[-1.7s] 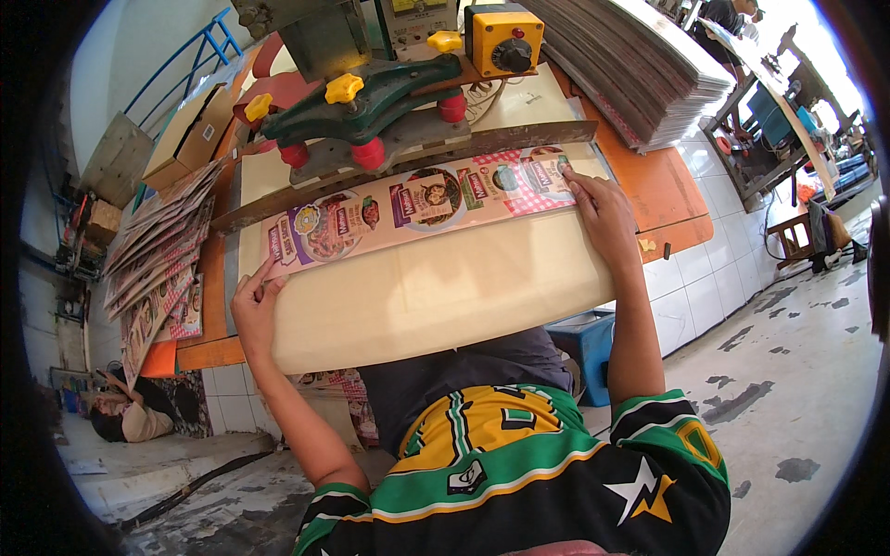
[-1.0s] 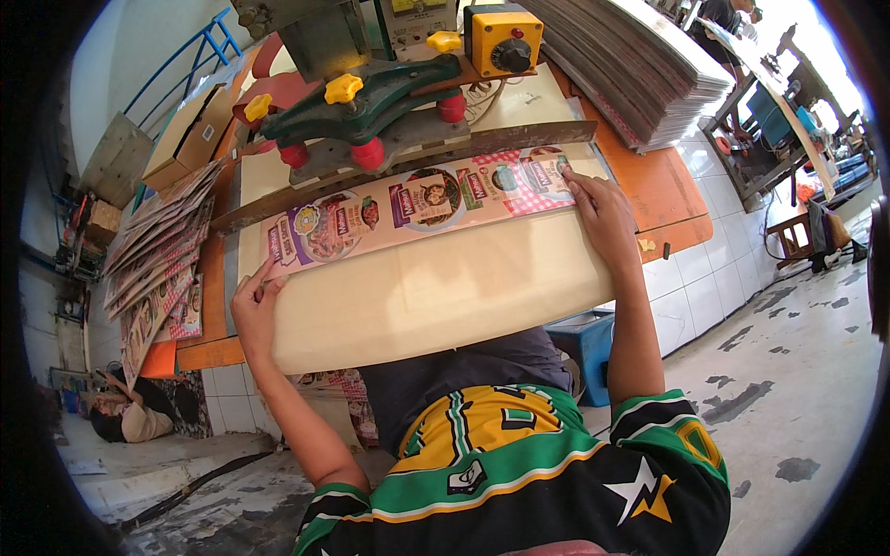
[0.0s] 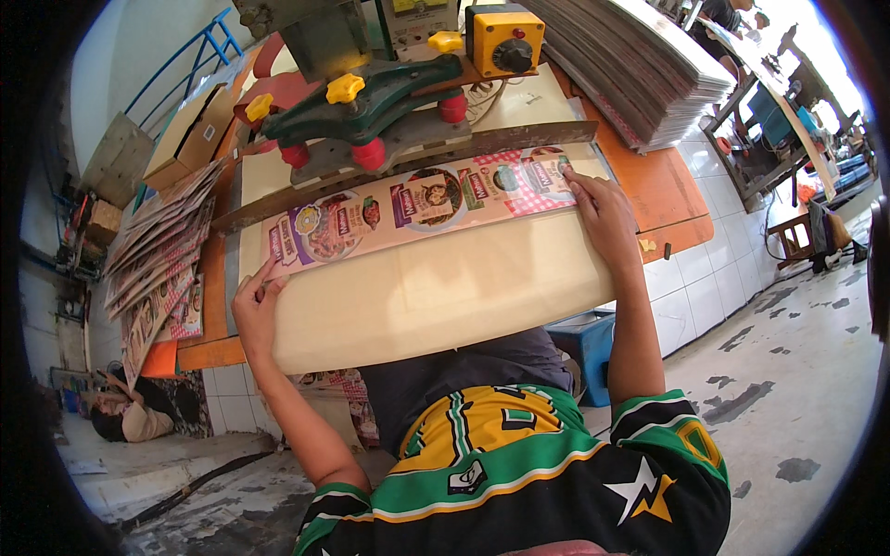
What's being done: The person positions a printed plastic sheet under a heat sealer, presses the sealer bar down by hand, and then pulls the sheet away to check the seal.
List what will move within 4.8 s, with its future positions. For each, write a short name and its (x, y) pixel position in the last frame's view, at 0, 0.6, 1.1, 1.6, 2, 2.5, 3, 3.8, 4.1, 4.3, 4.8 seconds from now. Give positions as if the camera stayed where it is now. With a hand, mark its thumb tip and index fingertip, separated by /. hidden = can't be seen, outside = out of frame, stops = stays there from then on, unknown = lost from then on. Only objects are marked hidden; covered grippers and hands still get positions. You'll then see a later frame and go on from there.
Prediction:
left hand: (282, 282)/(268, 256) (283, 281)/(268, 256) (282, 281)/(268, 256) (282, 281)/(269, 256) (282, 281)/(268, 257) (282, 281)/(268, 256) (282, 281)/(269, 257) (264, 244)/(266, 229) stops
right hand: (578, 187)/(572, 173) (577, 187)/(572, 173) (577, 187)/(571, 174) (577, 187)/(571, 173) (577, 187)/(571, 174) (578, 187)/(572, 173) (577, 186)/(572, 174) (562, 163)/(561, 151) stops

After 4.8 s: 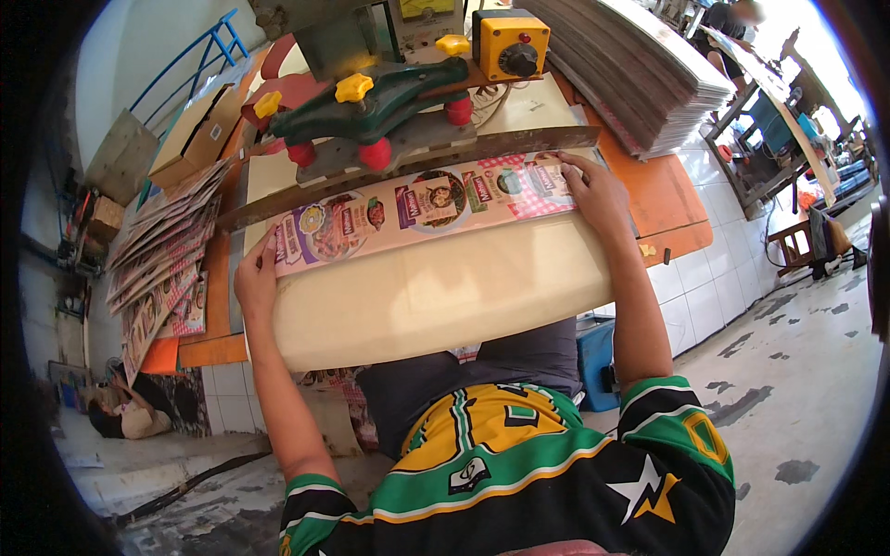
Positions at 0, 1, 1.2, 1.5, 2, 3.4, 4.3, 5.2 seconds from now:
long printed plastic-covered strip: (424, 204) (424, 204) (423, 204) (424, 204) (424, 204) (421, 194) (420, 185) (426, 211)
left hand: (271, 240)/(270, 228) (270, 241)/(270, 227) (269, 242)/(269, 227) (269, 242)/(269, 227) (266, 245)/(262, 229) (267, 255)/(253, 237) (264, 254)/(259, 246) (254, 271)/(254, 264)
right hand: (566, 167)/(564, 158) (571, 168)/(568, 150) (572, 167)/(569, 151) (570, 170)/(568, 158) (568, 170)/(567, 158) (571, 185)/(573, 152) (585, 179)/(575, 156) (635, 154)/(607, 173)

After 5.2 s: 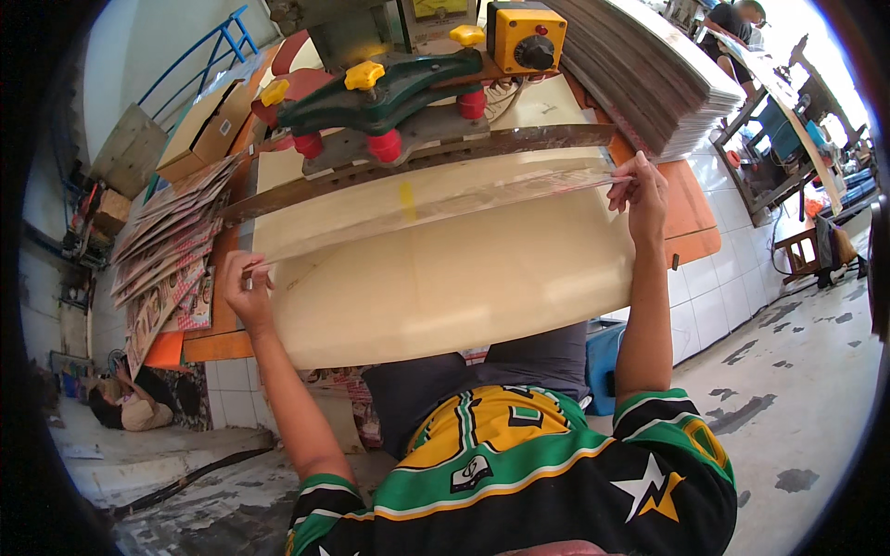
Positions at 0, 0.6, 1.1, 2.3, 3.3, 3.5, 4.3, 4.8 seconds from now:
long printed plastic-covered strip: (438, 208) (442, 211) (437, 203) (423, 212) stops
left hand: (262, 264)/(262, 257) (269, 256)/(267, 245) (252, 256)/(227, 233) (226, 257)/(207, 248) (223, 259)/(213, 248) (223, 259)/(214, 248) (245, 248)/(229, 235) (252, 249)/(236, 231)
right hand: (647, 157)/(618, 175) (618, 163)/(603, 162) (616, 182)/(599, 171) (583, 194)/(577, 188) (580, 192)/(576, 188) (580, 192)/(575, 186) (578, 195)/(575, 184) (576, 199)/(575, 189)

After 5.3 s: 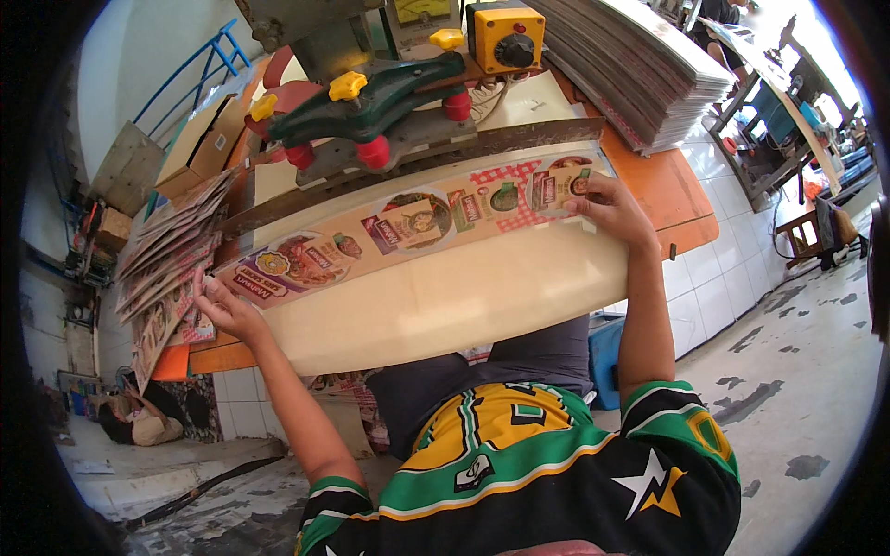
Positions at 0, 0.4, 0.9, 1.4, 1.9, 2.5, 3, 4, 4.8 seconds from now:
long printed plastic-covered strip: (399, 229) (387, 250) (440, 321) (453, 327) (446, 348) (400, 369) (447, 358) (651, 218) (600, 234)
left hand: (209, 280)/(201, 268) (194, 309)/(190, 297) (183, 379)/(182, 369) (457, 314)/(439, 268) (430, 314)/(439, 309) (340, 329)/(366, 329) (199, 366)/(208, 354) (193, 359)/(196, 345) (389, 274)/(384, 269)
right hand: (569, 205)/(564, 194) (545, 203)/(539, 183) (527, 244)/(525, 240) (495, 305)/(498, 283) (465, 346)/(468, 323) (428, 367)/(432, 353) (561, 315)/(556, 309) (788, 191)/(779, 174) (797, 200)/(791, 178)

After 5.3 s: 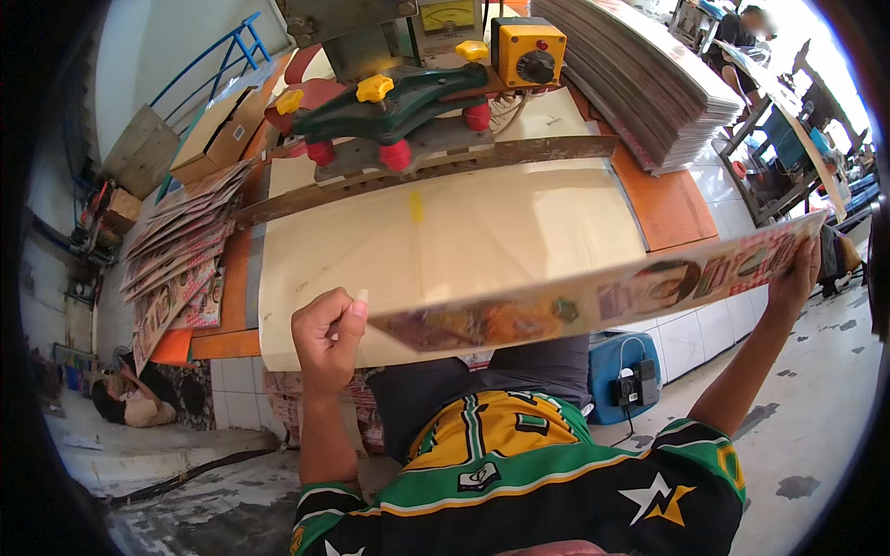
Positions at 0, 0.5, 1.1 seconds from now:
long printed plastic-covered strip: (605, 297) (693, 213) (641, 237)
left hand: (360, 303)/(354, 329) (194, 337)/(209, 355) (461, 442)/(457, 413)
right hand: (809, 247)/(806, 222) (818, 271)/(816, 256) (781, 260)/(774, 243)

